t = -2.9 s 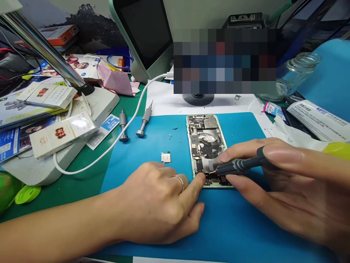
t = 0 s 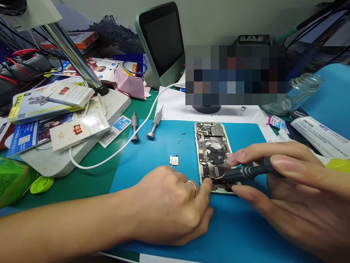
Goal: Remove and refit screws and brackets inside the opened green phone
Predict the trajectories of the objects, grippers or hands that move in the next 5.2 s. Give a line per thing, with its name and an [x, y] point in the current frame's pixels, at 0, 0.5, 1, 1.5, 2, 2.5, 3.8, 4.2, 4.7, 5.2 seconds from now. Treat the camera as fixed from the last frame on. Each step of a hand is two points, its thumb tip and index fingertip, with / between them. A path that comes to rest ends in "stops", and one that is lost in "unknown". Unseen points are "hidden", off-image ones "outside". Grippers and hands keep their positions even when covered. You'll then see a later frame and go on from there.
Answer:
dark gray precision screwdriver: [249, 172] [248, 169] [250, 169] [252, 165] [260, 166] [255, 168] hidden [240, 170] [240, 170] [240, 177]
left hand: [211, 207]/[211, 181] [212, 207]/[210, 182] [213, 210]/[210, 182] [214, 208]/[211, 181] [213, 207]/[210, 182] [214, 200]/[208, 180] [198, 177]/[188, 186] [201, 179]/[187, 187] [201, 180]/[187, 187] [200, 180]/[190, 184]
right hand: [234, 188]/[246, 163] [235, 173]/[224, 152] [225, 202]/[234, 167] [241, 168]/[237, 165] [243, 166]/[242, 159] [238, 172]/[243, 150] unknown

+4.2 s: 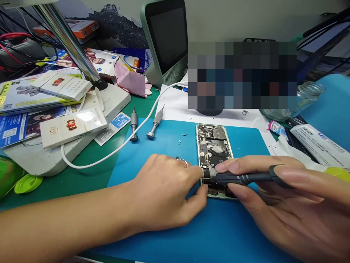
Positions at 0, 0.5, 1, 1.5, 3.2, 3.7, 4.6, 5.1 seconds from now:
dark gray precision screwdriver: [246, 178] [245, 177] [242, 183] [242, 176] hidden [236, 174] [238, 167] [251, 168]
left hand: [201, 183]/[187, 190] [202, 184]/[187, 190] [201, 183]/[189, 187] [199, 185]/[185, 190] [206, 190]/[195, 208] [199, 183]/[197, 189] [196, 186]/[195, 188] [200, 185]/[197, 186]
right hand: [226, 186]/[237, 169] [231, 179]/[237, 165] [225, 183]/[217, 169] [231, 182]/[232, 166] unknown

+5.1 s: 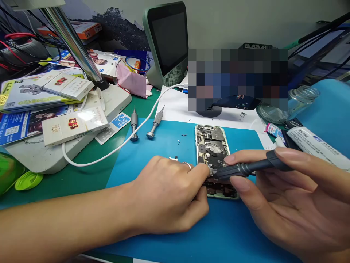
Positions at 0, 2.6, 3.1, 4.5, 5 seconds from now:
dark gray precision screwdriver: [247, 167] [170, 143] [162, 125] stops
left hand: [199, 184]/[196, 185] outside/[209, 255] outside/[236, 262] outside/[206, 245] outside/[207, 246]
right hand: [236, 171]/[258, 142] [190, 131]/[160, 134] [172, 120]/[165, 125] unknown

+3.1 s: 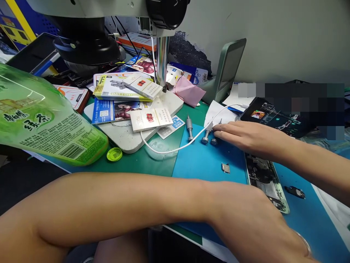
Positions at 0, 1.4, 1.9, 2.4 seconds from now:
silver precision screwdriver: [208, 132] hidden [207, 135] [219, 136]
left hand: outside outside/[267, 250] stops

